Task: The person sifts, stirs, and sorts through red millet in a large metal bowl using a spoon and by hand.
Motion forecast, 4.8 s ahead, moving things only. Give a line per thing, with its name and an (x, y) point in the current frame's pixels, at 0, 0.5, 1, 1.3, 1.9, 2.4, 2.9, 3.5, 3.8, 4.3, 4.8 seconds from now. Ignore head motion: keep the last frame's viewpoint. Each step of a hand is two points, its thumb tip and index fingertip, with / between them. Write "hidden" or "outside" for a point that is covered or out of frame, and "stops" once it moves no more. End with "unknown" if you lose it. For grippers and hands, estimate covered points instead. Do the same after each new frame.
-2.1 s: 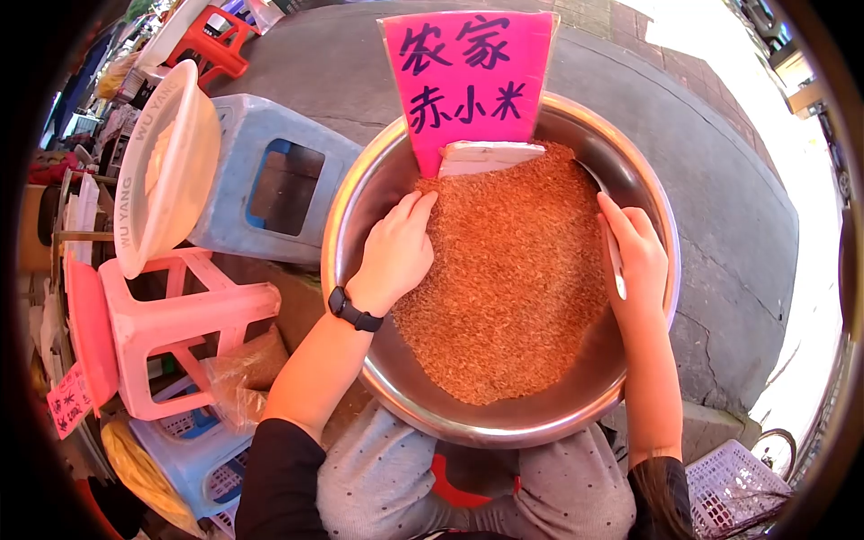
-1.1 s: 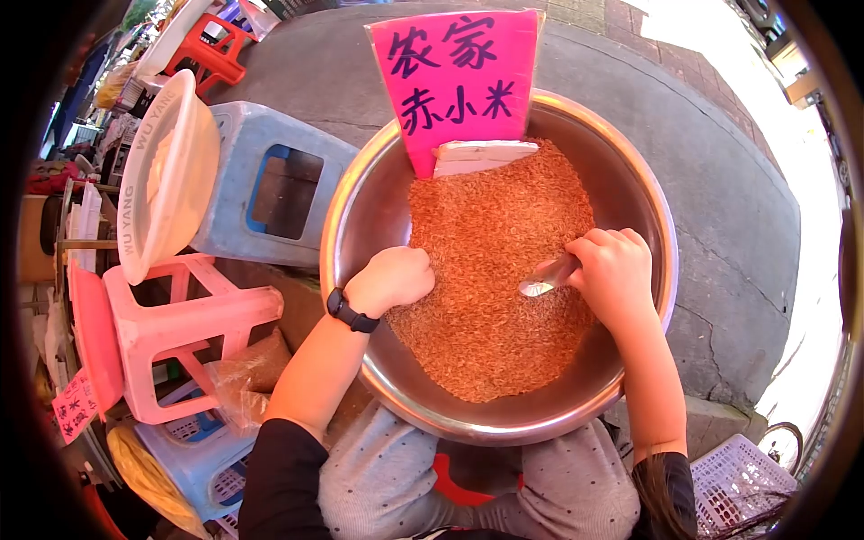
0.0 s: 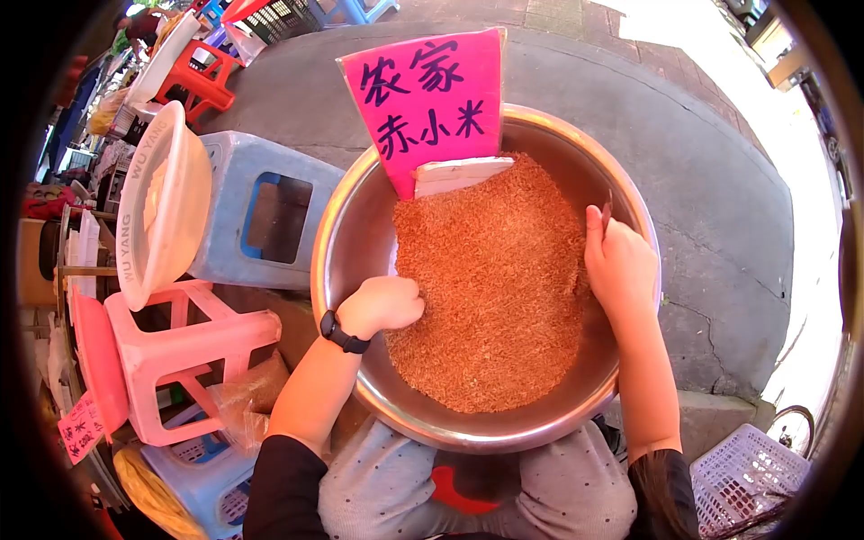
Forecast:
metal serving spoon: (595, 243) (584, 261) (602, 214) (595, 221) (601, 214) (581, 211) (575, 212) (557, 225) (545, 236) (524, 261) (521, 286)
left hand: (417, 303)/(404, 308) (443, 312)/(457, 304) (427, 262)/(425, 226) (435, 262)/(442, 230) (438, 265)/(446, 233) (434, 259)/(435, 226) (427, 255)/(428, 225) (438, 254)/(439, 231) (441, 252)/(441, 230) (462, 270)/(452, 224) (466, 275)/(454, 219)
right hand: (588, 214)/(597, 243) (587, 219)/(581, 254) (621, 194)/(603, 213) (615, 193)/(596, 214) (623, 201)/(604, 205) (609, 187)/(585, 202) (609, 184)/(579, 206) (572, 189)/(552, 219) (552, 200)/(538, 229) (529, 220)/(527, 251) (507, 260)/(515, 283)

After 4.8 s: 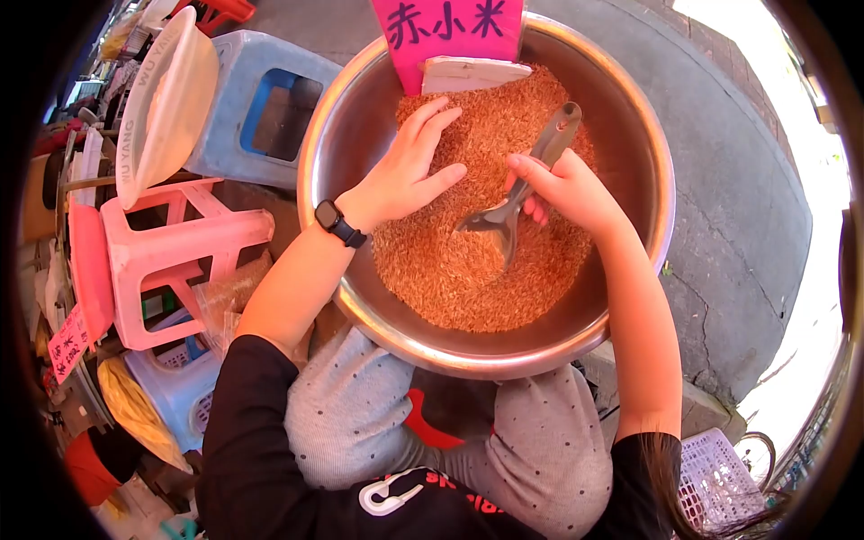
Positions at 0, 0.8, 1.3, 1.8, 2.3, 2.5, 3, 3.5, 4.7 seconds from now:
metal serving spoon: (520, 193) (586, 125) (609, 141) (540, 229) (611, 173) (614, 179) (535, 242) (628, 164) (589, 150)
left hand: (462, 172)/(457, 112) (428, 133)/(424, 104) (404, 176)/(401, 171) (414, 227)/(392, 239) (414, 133)/(436, 131) (421, 162)/(424, 164) (423, 285)/(388, 261) (413, 144)/(420, 130) (466, 177)/(466, 118)
right hand: (508, 160)/(515, 189) (627, 100)/(592, 116) (599, 122)/(606, 133) (518, 200)/(533, 219) (635, 131)/(618, 161) (625, 134)/(616, 162) (512, 224)/(534, 247) (656, 134)/(636, 155) (619, 132)/(601, 144)

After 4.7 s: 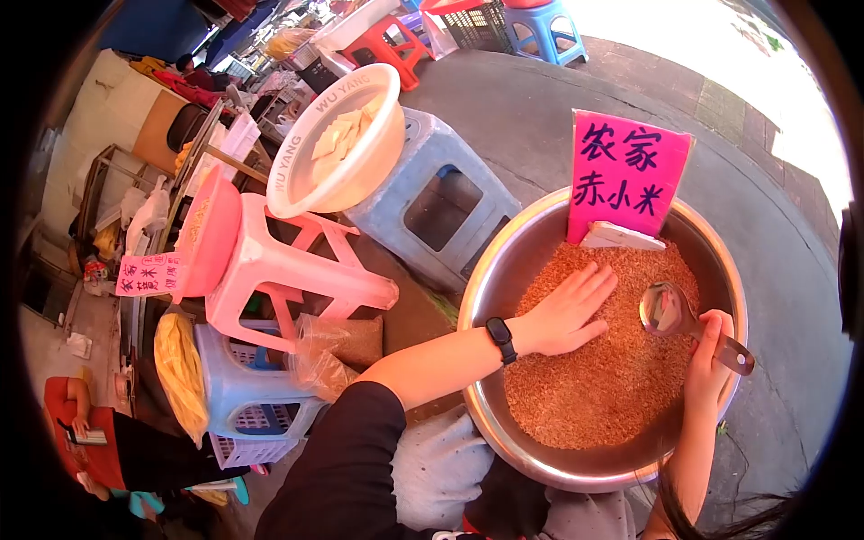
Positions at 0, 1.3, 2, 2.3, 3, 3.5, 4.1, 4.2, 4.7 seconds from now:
metal serving spoon: (693, 325) (707, 322) (713, 318) (722, 324) (707, 296) (678, 333) (662, 334) (646, 346) (668, 338)
left hand: (601, 327)/(614, 280) (603, 319)/(613, 273) (624, 295)/(625, 252) (631, 298)/(643, 262) (602, 292)/(610, 262) (571, 282)/(577, 262) (577, 294)/(587, 269) (579, 290)/(588, 266) (552, 282)/(561, 269)
right hand: (716, 315)/(701, 321) (721, 307)/(712, 311) (722, 307)/(720, 312) (738, 312)/(730, 314) (698, 311)/(705, 303) (677, 336)/(673, 309) (658, 339)/(659, 315) (644, 350)/(650, 324) (667, 338)/(670, 315)

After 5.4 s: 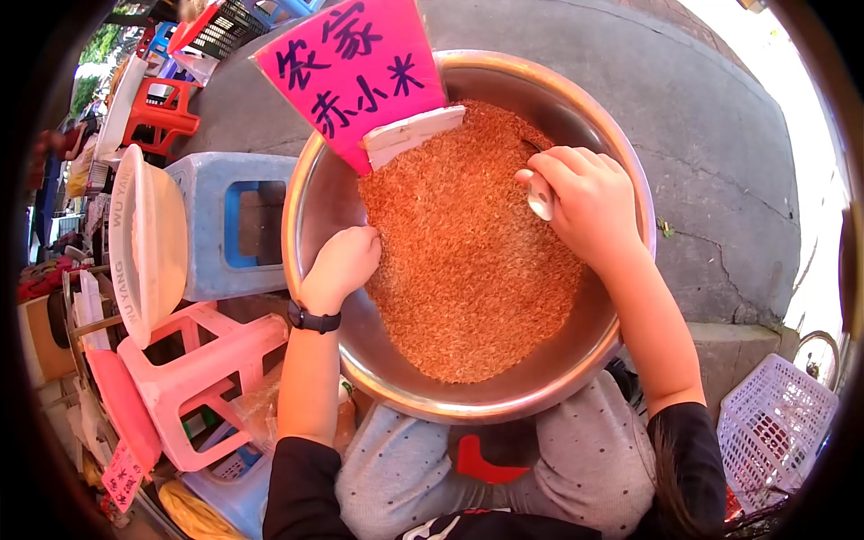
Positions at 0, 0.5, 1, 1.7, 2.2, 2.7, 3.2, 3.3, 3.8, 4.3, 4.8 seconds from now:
metal serving spoon: (540, 182) (498, 260) (512, 263) (582, 168) (544, 152) (526, 161) (506, 221) (514, 187) (561, 147) (540, 145) (536, 163)
left hand: (374, 242)/(372, 248) (418, 300)/(393, 324) (461, 329)/(428, 346) (393, 264)/(383, 226) (395, 232)/(387, 208) (393, 229)/(389, 209) stops
right hand: (534, 184)/(544, 177) (509, 267)/(529, 258) (488, 250)/(508, 275) (614, 137)/(581, 150) (581, 121)/(558, 131) (559, 127)/(545, 141) (525, 161)/(519, 184) (548, 137)/(532, 156) (581, 147)/(565, 129) (565, 126)/(546, 127) (558, 129)/(543, 143)

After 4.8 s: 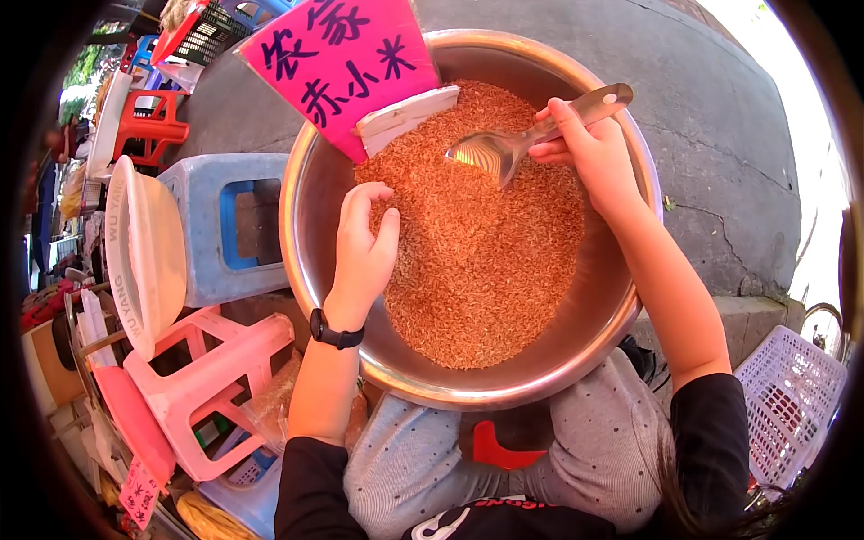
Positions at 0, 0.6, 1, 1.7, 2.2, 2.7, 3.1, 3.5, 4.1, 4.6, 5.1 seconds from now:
metal serving spoon: (535, 138) (518, 211) (546, 214) (560, 135) (538, 197) (552, 182) (572, 124) (549, 159) (522, 206) (526, 216) (589, 169)
right hand: (554, 101)/(540, 118) (515, 155)/(519, 185) (515, 187)/(528, 200) (537, 126)/(564, 149) (520, 187)/(551, 215) (551, 138)/(549, 182) (564, 111)/(562, 114) (545, 159)/(543, 147) (526, 204)/(533, 204) (515, 172)/(529, 211) (576, 130)/(587, 166)

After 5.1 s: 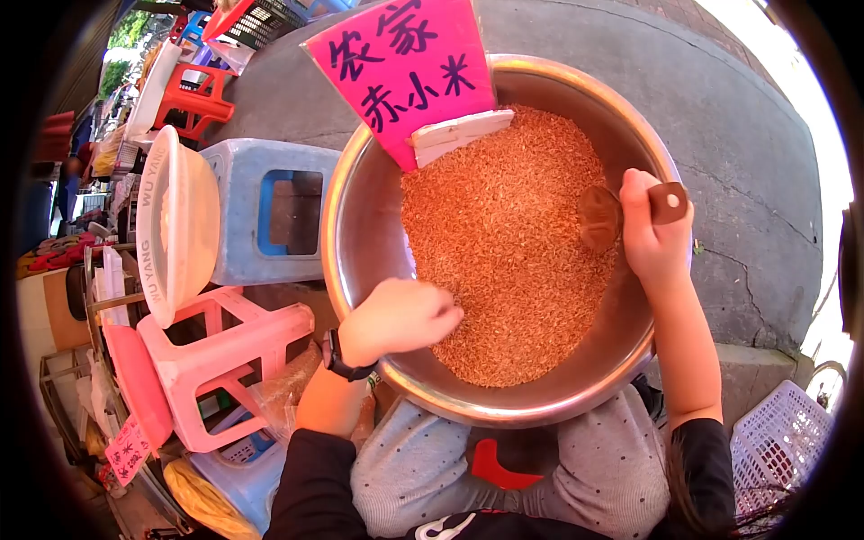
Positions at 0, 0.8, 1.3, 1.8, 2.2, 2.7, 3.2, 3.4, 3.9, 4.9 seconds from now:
metal serving spoon: (630, 211) (627, 200) (623, 181) (618, 183) (614, 192) (617, 185) (619, 182) (614, 181) (609, 199) (603, 149)
left hand: (453, 314)/(438, 313) (461, 277)/(470, 246) (444, 222)/(429, 185) (440, 216)/(420, 179) (445, 215)/(429, 176) (449, 221)/(436, 180) (445, 209)/(422, 171) (447, 210)/(435, 185) (446, 214)/(418, 175) (476, 238)/(477, 193)
right hand: (624, 172)/(629, 207) (649, 151)/(645, 189) (627, 152)/(621, 160) (630, 154)/(629, 150) (621, 164)/(612, 171) (620, 160)/(611, 166) (628, 157)/(619, 167) (616, 159)/(607, 167) (619, 181)/(608, 176) (643, 147)/(627, 141)

